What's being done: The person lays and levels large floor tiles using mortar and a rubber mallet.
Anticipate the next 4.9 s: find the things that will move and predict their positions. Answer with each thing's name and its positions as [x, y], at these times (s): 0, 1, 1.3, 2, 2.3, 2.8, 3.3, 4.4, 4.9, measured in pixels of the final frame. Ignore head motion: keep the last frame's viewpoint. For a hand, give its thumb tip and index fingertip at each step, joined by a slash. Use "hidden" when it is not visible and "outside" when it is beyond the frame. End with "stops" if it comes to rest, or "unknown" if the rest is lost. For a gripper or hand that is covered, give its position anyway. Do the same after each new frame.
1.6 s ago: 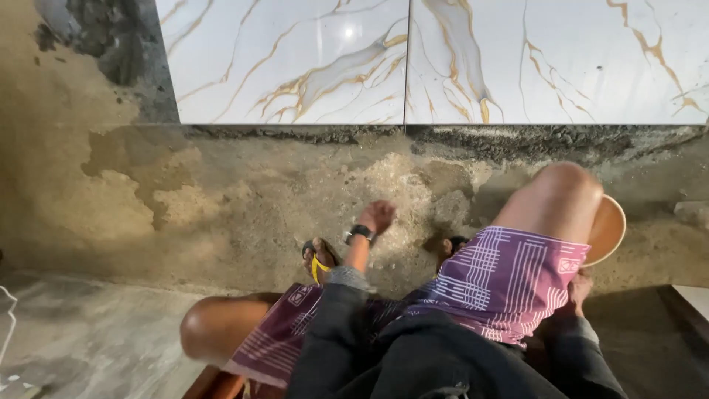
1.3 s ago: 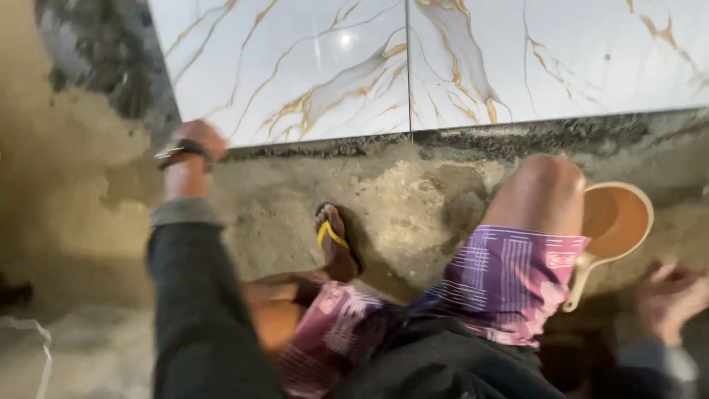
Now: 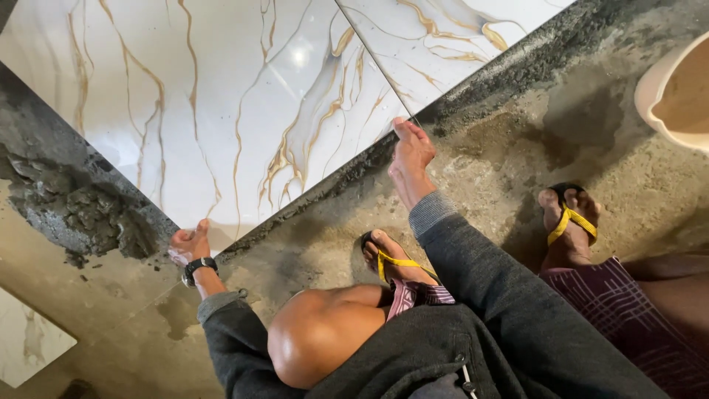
left hand: [206, 214]/[180, 228] [207, 216]/[187, 231] [205, 214]/[185, 228] [300, 134]/[261, 108] [348, 127]/[295, 72] [345, 129]/[299, 82] [337, 221]/[326, 199] [456, 366]/[426, 329] [511, 333]/[464, 286]
right hand: [399, 118]/[404, 123] [323, 116]/[327, 64] [308, 123]/[319, 57] [372, 166]/[390, 110] [423, 158]/[428, 148] [390, 115]/[392, 117] [407, 106]/[404, 115] [429, 124]/[438, 118] [451, 179]/[462, 173]

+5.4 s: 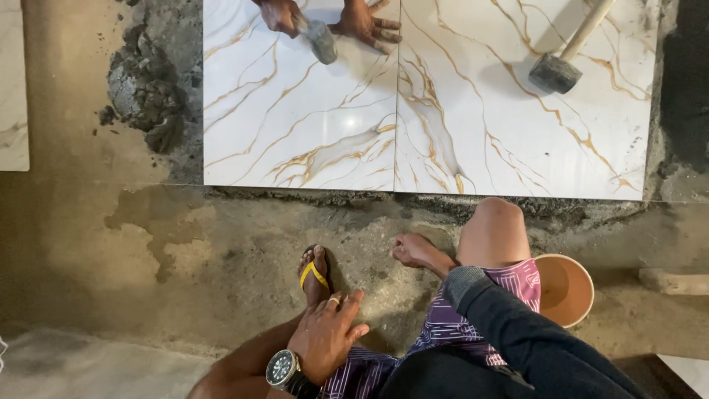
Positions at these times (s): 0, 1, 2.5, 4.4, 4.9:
rubber mallet with a black head and long pale wooden handle: [573, 49] [573, 49] [573, 49] [573, 49] [559, 76]
left hand: [367, 327]/[363, 292] [363, 335]/[355, 299] [365, 339]/[356, 302] [361, 355]/[354, 315] [375, 350]/[372, 316]
right hand: [391, 251]/[394, 244] [389, 258]/[393, 248] [390, 264]/[392, 249] [475, 144]/[480, 142] unknown

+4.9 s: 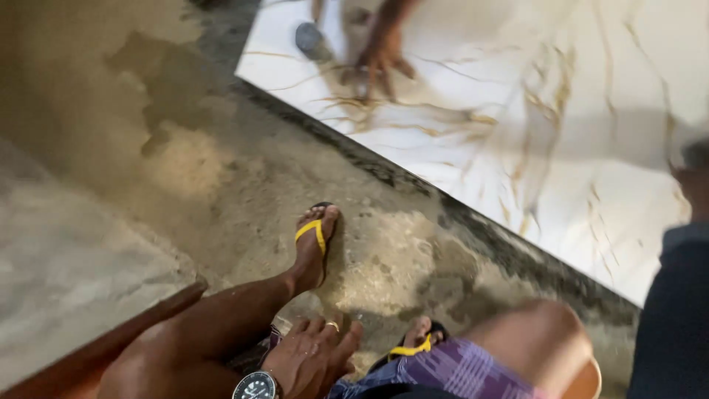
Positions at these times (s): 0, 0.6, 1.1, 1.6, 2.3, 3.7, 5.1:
rubber mallet with a black head and long pale wooden handle: outside [686, 218] [429, 134] [396, 115] [368, 42] [427, 58] [183, 211]
left hand: [348, 366]/[360, 325] [405, 285]/[428, 230] [418, 183]/[401, 181] [400, 170]/[383, 175] [375, 104]/[379, 121] [404, 107]/[391, 132] [167, 240]/[208, 276]

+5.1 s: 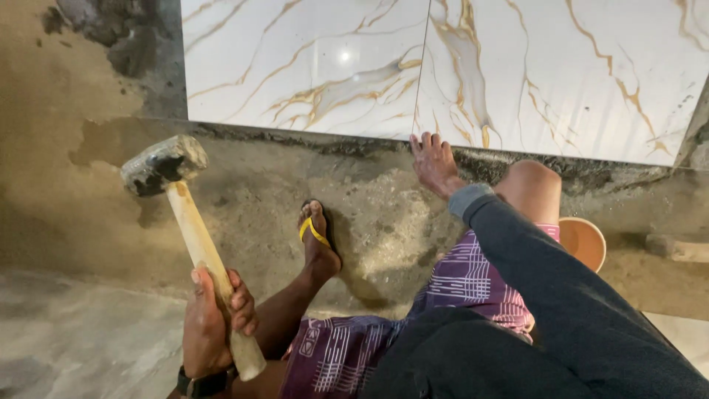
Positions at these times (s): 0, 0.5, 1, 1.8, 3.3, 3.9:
rubber mallet with a black head and long pale wooden handle: [191, 222] [216, 214] [232, 212] [313, 215] [325, 219] [329, 213]
left hand: [192, 267]/[237, 285] [216, 264]/[258, 281] [235, 256]/[269, 275] [317, 267]/[334, 291] [344, 284]/[338, 297] [349, 285]/[346, 304]
right hand: [417, 155]/[414, 132] [404, 131]/[410, 88] [402, 138]/[408, 84] outside [454, 56]/[461, 5] [402, 105]/[417, 51]

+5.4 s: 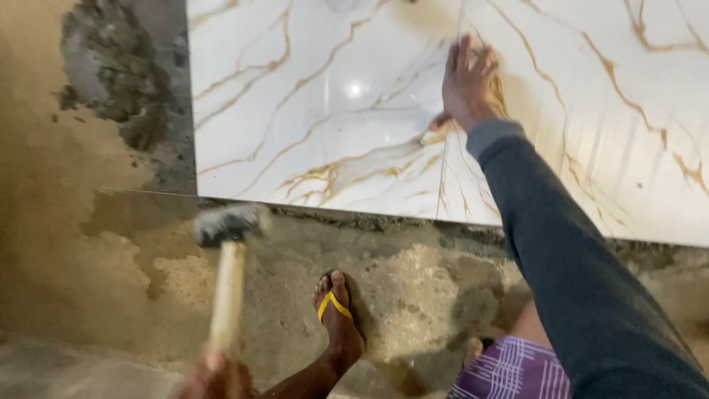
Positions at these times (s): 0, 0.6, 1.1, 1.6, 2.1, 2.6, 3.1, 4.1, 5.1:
rubber mallet with a black head and long pale wooden handle: [228, 283] [132, 21] [136, 11] [150, 45] [134, 100] [225, 183] [302, 180] [333, 213] [318, 218]
left hand: [204, 323]/[216, 370] [157, 59]/[156, 62] [164, 45]/[159, 48] [173, 79]/[164, 78] [151, 144]/[145, 146] [231, 224]/[218, 233] [314, 226]/[302, 234] [343, 248]/[326, 248] [330, 253]/[310, 251]
right hand: [433, 129]/[454, 42] [437, 143]/[449, 60] [435, 142]/[450, 58] [434, 141]/[445, 63] [428, 187]/[440, 111] [433, 217]/[439, 141] [428, 217]/[437, 138] [430, 221]/[440, 146] [434, 222]/[440, 146]

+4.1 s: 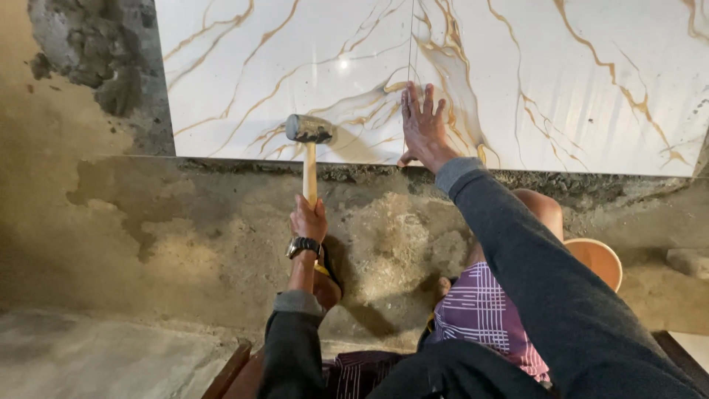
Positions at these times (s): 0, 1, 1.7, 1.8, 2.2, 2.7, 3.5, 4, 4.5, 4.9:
rubber mallet with a black head and long pale wooden handle: [309, 166] [296, 173] [296, 173] [296, 170] [296, 168] [287, 165] stops
left hand: [319, 199]/[304, 201] [308, 206]/[290, 205] [308, 204]/[293, 207] [307, 204]/[294, 206] [307, 203]/[292, 204] [300, 200]/[289, 208] [301, 203]/[292, 211] [302, 199]/[293, 205] stops
right hand: [399, 168]/[405, 93] [404, 169]/[406, 94] [402, 167]/[405, 103] [403, 170]/[405, 119] [403, 162]/[404, 139] [392, 163]/[390, 94] [391, 168]/[394, 98] [392, 166]/[397, 100] [393, 169]/[398, 123] [391, 195]/[396, 160]

